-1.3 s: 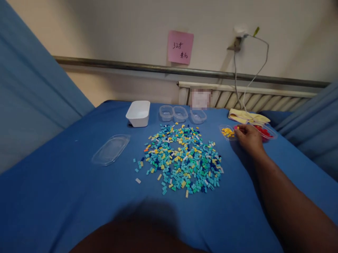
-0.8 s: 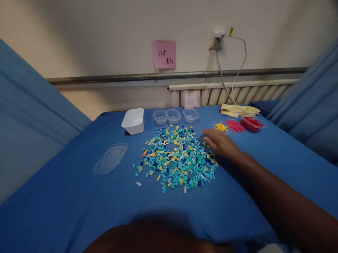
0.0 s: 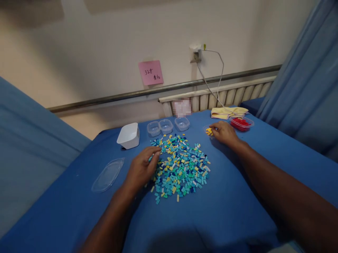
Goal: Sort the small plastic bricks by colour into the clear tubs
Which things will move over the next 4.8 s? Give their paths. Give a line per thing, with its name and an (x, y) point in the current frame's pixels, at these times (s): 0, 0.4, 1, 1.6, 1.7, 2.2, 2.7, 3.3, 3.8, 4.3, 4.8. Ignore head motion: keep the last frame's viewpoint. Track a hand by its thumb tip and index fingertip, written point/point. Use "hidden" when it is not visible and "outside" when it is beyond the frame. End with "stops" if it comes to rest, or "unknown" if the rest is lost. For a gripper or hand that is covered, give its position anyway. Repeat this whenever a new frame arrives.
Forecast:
left hand: (161, 155)/(164, 152) (152, 157)/(154, 156) (157, 163)/(157, 155) (164, 165)/(161, 156) (179, 172)/(174, 158) (203, 189)/(196, 165) (177, 187)/(168, 168) (179, 161)/(179, 156) (165, 150)/(168, 150) (165, 151)/(167, 152) (165, 151)/(168, 150)
right hand: (212, 130)/(209, 128) (211, 134)/(210, 133) (197, 148)/(196, 147) (202, 146)/(203, 150) (201, 146)/(203, 151) (202, 147)/(204, 152) (201, 147)/(205, 154) (201, 146)/(204, 153) stops

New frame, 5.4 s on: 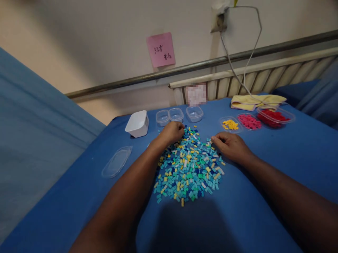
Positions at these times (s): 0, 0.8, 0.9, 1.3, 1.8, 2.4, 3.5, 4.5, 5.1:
small yellow brick: (195, 127) (195, 127) (195, 127) (195, 127) (195, 127) (195, 127) (195, 127) (202, 126) hidden
left hand: (182, 132)/(186, 132) (176, 121)/(179, 120) (166, 123)/(170, 122) (173, 128)/(176, 128) (177, 129)/(180, 127) (178, 128)/(181, 127) (185, 131)/(187, 132) (201, 129)/(203, 129) (191, 122)/(194, 121)

